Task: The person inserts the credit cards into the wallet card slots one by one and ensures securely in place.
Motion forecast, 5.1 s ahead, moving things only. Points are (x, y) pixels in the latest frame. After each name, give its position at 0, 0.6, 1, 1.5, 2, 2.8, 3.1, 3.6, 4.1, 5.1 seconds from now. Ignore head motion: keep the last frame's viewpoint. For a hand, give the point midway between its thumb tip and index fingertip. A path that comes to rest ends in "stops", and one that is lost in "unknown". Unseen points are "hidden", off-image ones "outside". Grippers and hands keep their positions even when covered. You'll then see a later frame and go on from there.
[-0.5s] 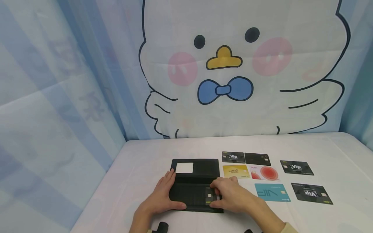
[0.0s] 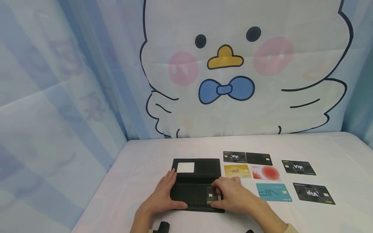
right hand: (211, 197) (211, 197) (213, 196) (224, 191) (243, 186) (268, 187) (275, 189) (278, 190) (280, 189) (276, 188)

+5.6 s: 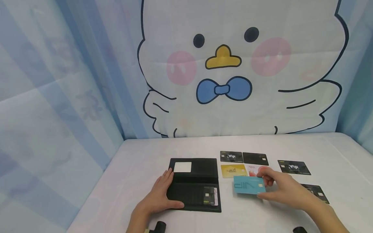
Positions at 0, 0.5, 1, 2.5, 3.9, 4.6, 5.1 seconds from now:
teal VIP card: (249, 185) (233, 189) (220, 191) (212, 195) (209, 195) (204, 195) (203, 195)
right hand: (256, 187) (239, 190) (227, 190) (220, 195) (217, 195) (206, 195) (204, 195)

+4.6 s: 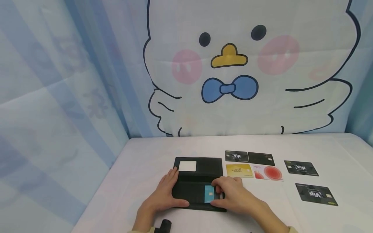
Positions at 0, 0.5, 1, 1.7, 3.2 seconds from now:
right hand: (211, 195) (209, 195) (209, 195) (217, 190) (278, 175)

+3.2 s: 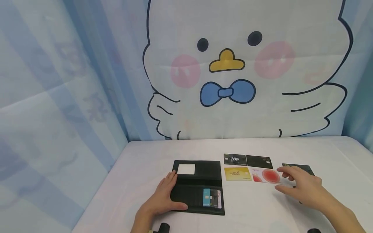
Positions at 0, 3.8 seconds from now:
right hand: (276, 178) (313, 199)

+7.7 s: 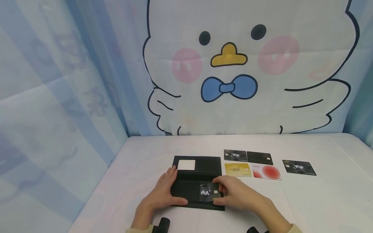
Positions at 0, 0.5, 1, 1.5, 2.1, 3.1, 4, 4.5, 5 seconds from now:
right hand: (213, 192) (215, 193) (208, 193) (204, 193) (204, 192) (236, 170) (243, 169) stops

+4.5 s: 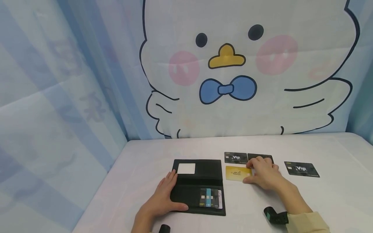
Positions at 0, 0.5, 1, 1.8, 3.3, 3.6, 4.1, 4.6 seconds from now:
gold card: (238, 173) (239, 173) (239, 173) (235, 170) (208, 196) (208, 196) (208, 197) (207, 194)
right hand: (245, 173) (245, 173) (243, 172) (241, 171) (215, 196) (216, 196) (215, 196) (214, 191)

